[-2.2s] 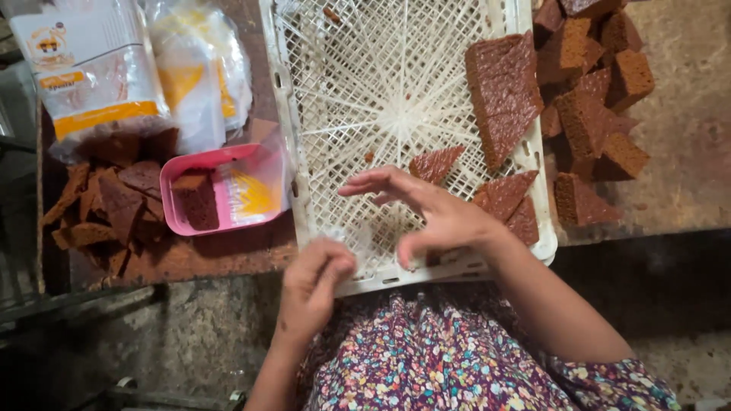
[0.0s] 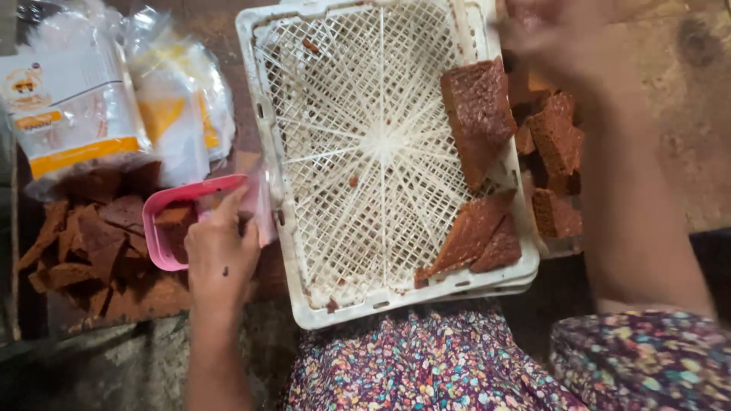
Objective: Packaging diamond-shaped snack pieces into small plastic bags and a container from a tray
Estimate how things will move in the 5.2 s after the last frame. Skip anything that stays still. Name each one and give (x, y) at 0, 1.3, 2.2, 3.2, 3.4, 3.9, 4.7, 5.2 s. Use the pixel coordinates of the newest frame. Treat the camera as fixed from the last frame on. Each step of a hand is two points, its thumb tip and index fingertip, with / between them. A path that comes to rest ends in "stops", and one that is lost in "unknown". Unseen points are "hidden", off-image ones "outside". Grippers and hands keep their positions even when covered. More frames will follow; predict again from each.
brown triangular cake piece: (474, 82) (491, 94) (404, 210) hidden hidden hidden hidden hidden
brown triangular cake piece: (473, 112) (473, 112) (473, 112) (479, 84) (441, 132) (382, 221) hidden hidden
brown triangular cake piece: (497, 128) (497, 128) (497, 128) (497, 128) (497, 128) (497, 128) (488, 127) (392, 212)
small clear plastic bag: hidden (258, 200) (330, 184) hidden hidden hidden hidden hidden
small clear plastic bag: hidden hidden (245, 217) (245, 198) (256, 195) (290, 200) hidden hidden
small clear plastic bag: hidden hidden hidden hidden hidden (241, 217) (258, 199) (324, 183)
left hand: (251, 222)/(248, 186) (266, 204)/(243, 171) (378, 223)/(378, 180) (264, 216)/(254, 198) (262, 213)/(256, 210) (345, 228)/(335, 174) (261, 210)/(252, 207) (361, 224)/(360, 169)
right hand: (488, 22)/outside (511, 75)/(481, 42) (387, 226)/(391, 188) (472, 83)/(483, 63) (460, 124)/(453, 117) (396, 243)/(395, 203) (520, 127)/(506, 106) (406, 222)/(407, 196)

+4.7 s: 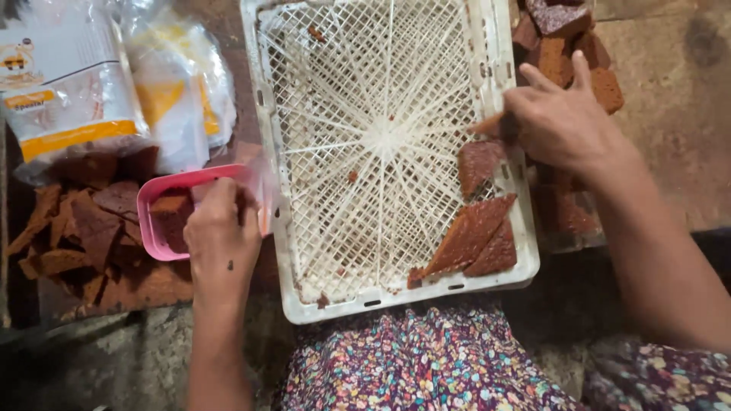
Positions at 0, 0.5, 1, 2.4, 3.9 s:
brown triangular cake piece: (493, 126) (388, 211) hidden hidden hidden
small clear plastic bag: (249, 192) (316, 179) hidden hidden hidden
left hand: (254, 203)/(244, 200) (356, 222)/(357, 165) (256, 197)/(237, 162) (266, 189)/(246, 150) (253, 193)/(225, 156)
right hand: (527, 127)/(513, 105) (402, 223)/(404, 196) (413, 134)/(412, 108) (481, 122)/(462, 92) (468, 111)/(491, 132)

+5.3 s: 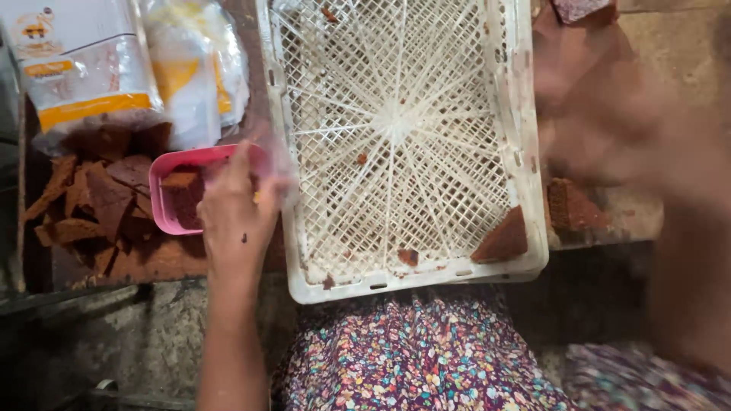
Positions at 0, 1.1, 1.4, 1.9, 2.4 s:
brown triangular cake piece: (504, 240) (349, 163) (492, 179) hidden hidden
small clear plastic bag: (265, 174) (349, 163) (499, 169) hidden hidden
left hand: (264, 178)/(244, 141) (408, 242)/(421, 184) (344, 259)/(345, 226) (301, 258)/(285, 226) (304, 240)/(282, 209)
right hand: (549, 155)/(534, 92) (388, 231)/(379, 213) (536, 176)/(493, 182) (486, 113)/(502, 108) (499, 127)/(517, 138)

